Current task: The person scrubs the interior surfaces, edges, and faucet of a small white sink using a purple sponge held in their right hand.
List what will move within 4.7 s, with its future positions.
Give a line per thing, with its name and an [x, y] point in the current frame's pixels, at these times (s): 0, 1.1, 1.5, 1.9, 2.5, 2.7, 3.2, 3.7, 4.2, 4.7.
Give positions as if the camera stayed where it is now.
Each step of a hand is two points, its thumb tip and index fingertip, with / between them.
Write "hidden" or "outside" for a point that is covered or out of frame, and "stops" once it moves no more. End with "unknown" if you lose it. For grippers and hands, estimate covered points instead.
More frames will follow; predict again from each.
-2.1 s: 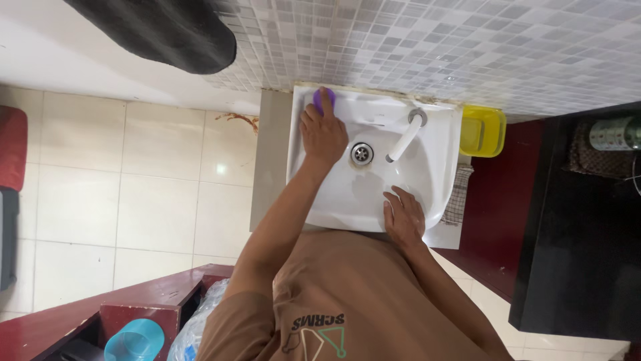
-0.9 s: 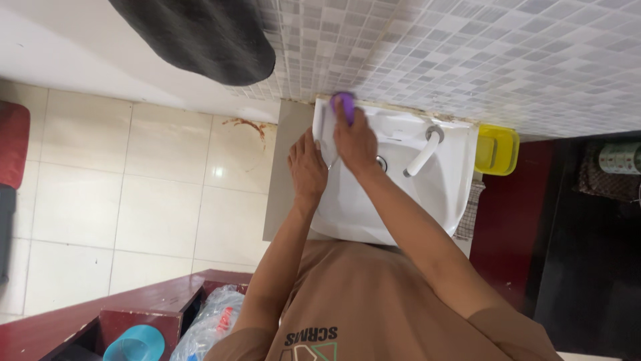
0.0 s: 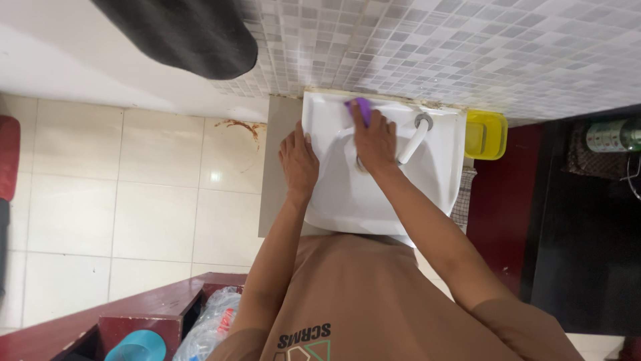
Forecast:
purple scrubbing sponge: [362, 110] [414, 108] [448, 114] [469, 116] [463, 123] [476, 130] [453, 147] [461, 138] [468, 121] [449, 137]
right hand: [363, 132]/[356, 104] [408, 123]/[409, 102] [441, 131]/[442, 110] [457, 128]/[463, 110] [458, 133]/[459, 112] [461, 139]/[472, 119] [442, 160]/[446, 141] [447, 155]/[456, 131] [450, 139]/[460, 114] [438, 149]/[446, 125]

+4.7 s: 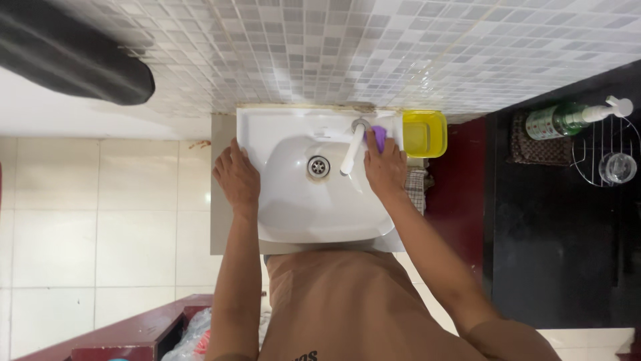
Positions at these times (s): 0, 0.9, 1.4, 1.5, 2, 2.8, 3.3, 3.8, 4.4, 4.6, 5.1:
purple scrubbing sponge: [377, 138] [382, 151] [377, 175] [376, 158] [384, 163] [381, 211] [395, 208] [392, 211] [393, 220] [353, 228] [387, 219]
left hand: [244, 153]/[233, 139] [244, 153]/[235, 139] [247, 155]/[237, 142] [246, 155]/[236, 141] [245, 154]/[235, 142] [246, 157]/[234, 145] [245, 172]/[237, 159] [251, 190]/[241, 180] [255, 196]/[246, 188] [260, 197]/[252, 192] [258, 195]/[251, 192]
right hand: [368, 151]/[371, 127] [371, 166]/[376, 142] [368, 184]/[370, 162] [371, 171]/[373, 150] [375, 177]/[377, 156] [379, 223]/[378, 203] [385, 224]/[389, 203] [382, 224]/[386, 201] [383, 233]/[391, 210] [348, 239]/[349, 217] [387, 233]/[378, 212]

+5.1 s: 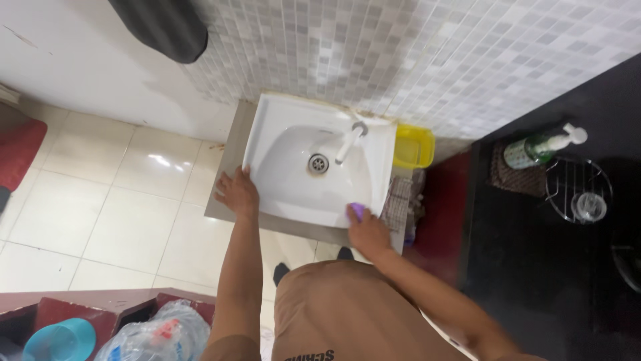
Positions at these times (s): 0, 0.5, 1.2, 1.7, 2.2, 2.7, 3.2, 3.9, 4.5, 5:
purple scrubbing sponge: [357, 213] [360, 216] [344, 205] [311, 204] [314, 205] [296, 202] [289, 194] [290, 193] [251, 183] [265, 155]
left hand: [246, 170]/[240, 169] [237, 174]/[234, 178] [237, 176]/[235, 181] [240, 173]/[238, 177] [243, 173]/[240, 177] [248, 176]/[242, 179] [255, 187]/[250, 179] [293, 207]/[293, 190] [259, 193]/[253, 178] [268, 166]/[269, 152]
right hand: [354, 226]/[350, 206] [359, 230]/[352, 211] [345, 220]/[339, 200] [308, 218]/[307, 198] [306, 215]/[310, 195] [288, 213]/[290, 193] [282, 210]/[286, 186] [334, 211]/[333, 202] stops

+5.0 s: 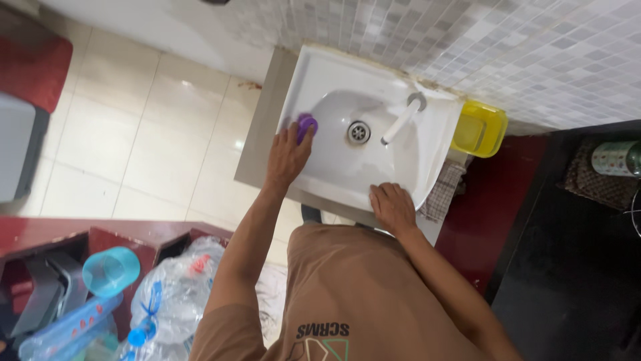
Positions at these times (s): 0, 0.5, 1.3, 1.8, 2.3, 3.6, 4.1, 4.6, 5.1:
purple scrubbing sponge: [306, 127] [287, 91] [301, 64] [305, 78] [385, 101] [433, 110] [426, 115] [441, 102] [405, 120]
left hand: [308, 140]/[311, 125] [298, 105]/[288, 86] [309, 78]/[303, 58] [316, 90]/[308, 74] [385, 115]/[387, 98] [415, 122]/[404, 93] [402, 116]/[397, 121] [400, 111]/[391, 135] [381, 119]/[388, 138]
right hand: [371, 195]/[372, 188] [369, 198]/[371, 188] [369, 197]/[373, 187] [370, 196]/[374, 187] [394, 157]/[397, 151] [427, 132]/[439, 93] [411, 134]/[421, 107] [427, 115]/[435, 91] [402, 141]/[399, 113]

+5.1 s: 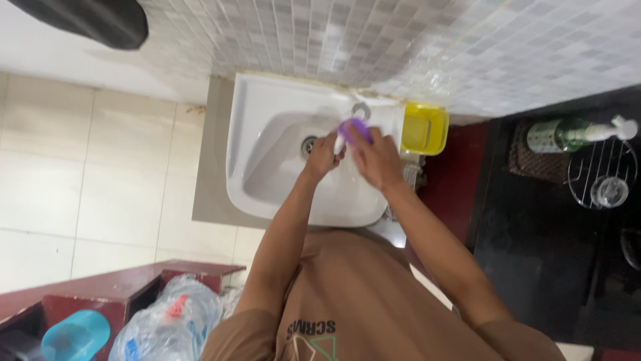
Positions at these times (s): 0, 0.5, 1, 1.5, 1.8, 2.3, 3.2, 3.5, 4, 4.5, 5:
purple scrubbing sponge: [355, 131] [348, 134] [361, 115] [392, 119] [401, 108] [384, 139] [374, 178] [384, 188] [363, 211] [334, 200] [370, 199]
left hand: [333, 131]/[343, 148] [317, 136]/[339, 149] [331, 133]/[341, 159] [341, 150]/[335, 135] [341, 149]/[333, 134] [340, 148]/[332, 135] [339, 153]/[331, 136] [315, 172]/[310, 179] [303, 183]/[300, 186] stops
right hand: [356, 151]/[348, 126] [345, 151]/[339, 131] [356, 131]/[351, 109] [379, 133]/[384, 110] [390, 123]/[394, 101] [374, 151]/[377, 131] [368, 194]/[365, 174] [376, 199]/[374, 182] [357, 223]/[352, 205] [329, 213]/[326, 196] [359, 211]/[360, 193]

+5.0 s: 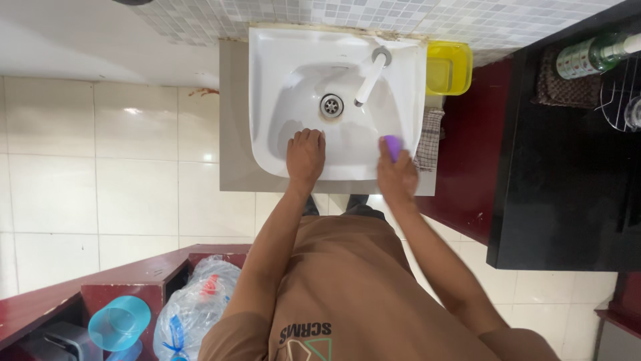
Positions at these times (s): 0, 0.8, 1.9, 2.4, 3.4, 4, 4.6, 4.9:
purple scrubbing sponge: [391, 147] [361, 149] [407, 88] [415, 66] [408, 70] [385, 53] [372, 72] [374, 76]
right hand: [380, 162]/[380, 142] [356, 163]/[352, 145] [400, 107]/[395, 85] [405, 86]/[403, 61] [397, 84]/[402, 57] [384, 69]/[374, 48] [374, 98]/[357, 79] [372, 95]/[362, 73]

